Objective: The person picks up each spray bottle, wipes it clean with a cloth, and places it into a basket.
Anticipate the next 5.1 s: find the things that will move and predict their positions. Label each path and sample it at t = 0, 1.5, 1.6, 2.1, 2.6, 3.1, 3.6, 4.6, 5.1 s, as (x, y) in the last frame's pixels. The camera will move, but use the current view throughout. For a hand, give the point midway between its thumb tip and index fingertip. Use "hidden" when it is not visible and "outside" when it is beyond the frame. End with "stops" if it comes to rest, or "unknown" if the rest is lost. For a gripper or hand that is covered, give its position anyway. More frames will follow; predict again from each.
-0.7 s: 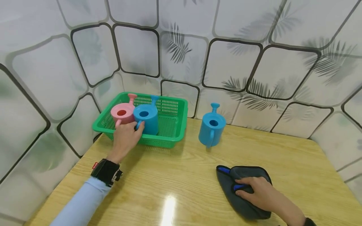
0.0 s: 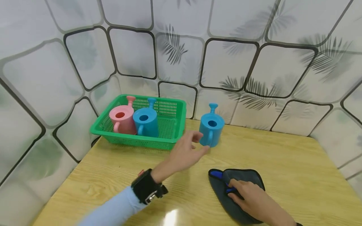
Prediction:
blue plastic watering can: (212, 129) (204, 169) (205, 169) (206, 171) (205, 164) (205, 170) (204, 174) (203, 166) (200, 162)
dark grey and blue cloth: (236, 190) (230, 164) (231, 164) (247, 164) (243, 167) (246, 166) (240, 158) (244, 171) (239, 170)
left hand: (201, 138) (187, 153) (190, 154) (194, 155) (190, 151) (191, 157) (191, 160) (184, 155) (180, 152)
right hand: (227, 193) (227, 147) (219, 151) (210, 163) (204, 188) (206, 175) (216, 163) (203, 183) (200, 190)

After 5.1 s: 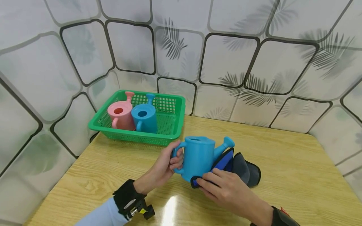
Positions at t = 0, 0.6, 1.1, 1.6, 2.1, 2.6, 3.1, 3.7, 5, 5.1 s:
blue plastic watering can: (199, 159) (202, 168) (200, 170) (200, 170) (200, 168) (199, 162) (198, 161) (200, 168) (200, 172) (200, 172)
dark grey and blue cloth: (238, 167) (244, 167) (240, 169) (243, 168) (244, 171) (238, 170) (238, 169) (241, 169) (231, 173) (231, 172)
left hand: (179, 149) (185, 156) (185, 158) (185, 158) (181, 155) (177, 151) (175, 150) (178, 154) unknown
right hand: (198, 186) (207, 170) (211, 162) (209, 166) (204, 176) (201, 189) (201, 189) (205, 178) (216, 165) (215, 167)

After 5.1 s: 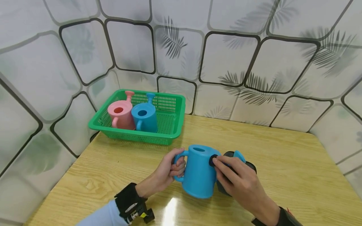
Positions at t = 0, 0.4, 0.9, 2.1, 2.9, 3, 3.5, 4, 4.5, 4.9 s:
blue plastic watering can: (200, 171) (200, 169) (196, 162) (199, 172) (200, 170) (199, 169) (194, 157) (192, 157) (198, 166) (199, 166)
dark grey and blue cloth: (231, 172) (241, 170) (238, 169) (230, 176) (231, 179) (231, 179) (237, 172) (236, 172) (227, 180) (225, 180)
left hand: (180, 157) (179, 156) (173, 150) (177, 160) (177, 159) (176, 157) (168, 149) (166, 150) (174, 157) (174, 158)
right hand: (214, 166) (209, 175) (204, 187) (215, 169) (214, 170) (214, 171) (209, 181) (209, 180) (218, 164) (219, 161)

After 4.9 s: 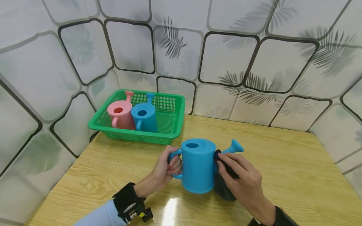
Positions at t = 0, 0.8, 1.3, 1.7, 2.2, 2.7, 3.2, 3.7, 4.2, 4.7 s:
blue plastic watering can: (199, 166) (198, 167) (199, 167) (200, 160) (196, 148) (196, 148) (197, 147) (194, 148) stops
dark grey and blue cloth: (225, 180) (228, 177) (229, 178) (228, 179) (225, 178) (237, 170) (238, 170) (222, 180) (222, 181) (230, 176)
right hand: (219, 160) (227, 156) (229, 155) (223, 158) (217, 163) (204, 175) (202, 179) (214, 164) (215, 163) (203, 175)

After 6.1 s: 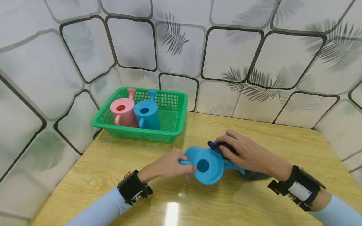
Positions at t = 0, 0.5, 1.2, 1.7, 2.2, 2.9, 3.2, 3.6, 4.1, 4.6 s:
blue plastic watering can: (205, 165) (204, 160) (203, 161) (203, 161) (210, 171) (213, 178) (209, 171) (209, 170) (209, 173) (213, 178)
dark grey and blue cloth: (240, 161) (237, 150) (236, 150) (232, 156) (237, 164) (238, 156) (243, 159) (242, 159) (236, 167) (240, 172)
left hand: (187, 173) (188, 167) (189, 169) (186, 172) (189, 187) (191, 193) (189, 187) (189, 187) (188, 190) (190, 195)
right hand: (218, 143) (214, 169) (214, 174) (219, 162) (219, 155) (211, 170) (212, 181) (214, 186) (214, 176) (220, 157)

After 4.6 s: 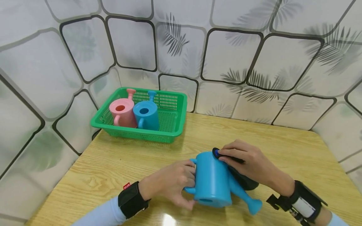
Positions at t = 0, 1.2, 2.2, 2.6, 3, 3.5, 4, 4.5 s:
blue plastic watering can: (213, 179) (209, 171) (211, 173) (211, 175) (210, 172) (206, 169) stops
dark grey and blue cloth: (240, 173) (243, 165) (243, 170) (244, 172) (242, 171) (243, 169) (241, 173) (240, 171)
left hand: (189, 195) (188, 189) (188, 190) (189, 192) (189, 189) (186, 187) stops
right hand: (220, 158) (226, 187) (229, 165) (231, 155) (229, 167) (228, 184) (231, 170) (236, 174)

